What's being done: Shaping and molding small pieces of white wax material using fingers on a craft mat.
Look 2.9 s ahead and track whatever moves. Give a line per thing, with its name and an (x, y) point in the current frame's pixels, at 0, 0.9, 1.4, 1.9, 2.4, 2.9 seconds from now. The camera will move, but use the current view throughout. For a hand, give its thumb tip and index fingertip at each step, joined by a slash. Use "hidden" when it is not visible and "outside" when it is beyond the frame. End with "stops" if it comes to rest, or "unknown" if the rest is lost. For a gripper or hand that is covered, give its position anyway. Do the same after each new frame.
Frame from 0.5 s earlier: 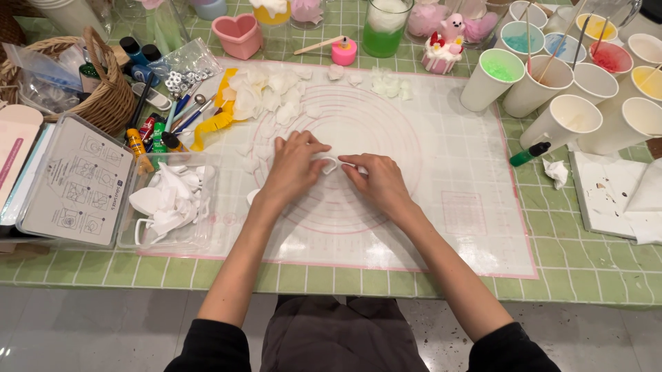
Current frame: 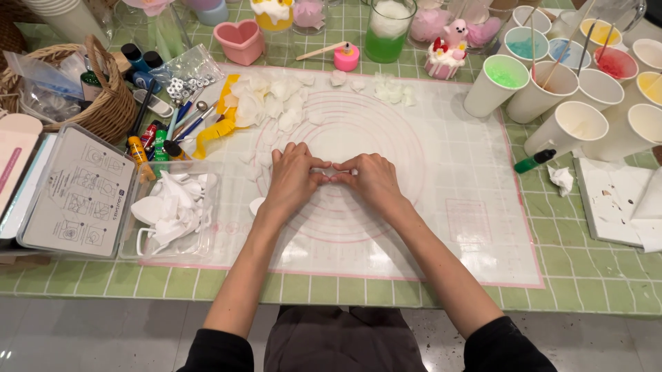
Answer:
small white petal-shaped cutter: (329, 172) (330, 171) (326, 163) (321, 153) (357, 142) (364, 141)
left hand: (325, 181)/(328, 166) (330, 178)/(330, 161) (336, 178)/(333, 167) (331, 163)/(325, 148) (351, 141)/(356, 140) (358, 142)/(364, 143)
right hand: (334, 180)/(339, 171) (347, 195)/(351, 165) (346, 199)/(352, 170) (346, 202)/(353, 173) (360, 155)/(364, 127) (362, 155)/(369, 129)

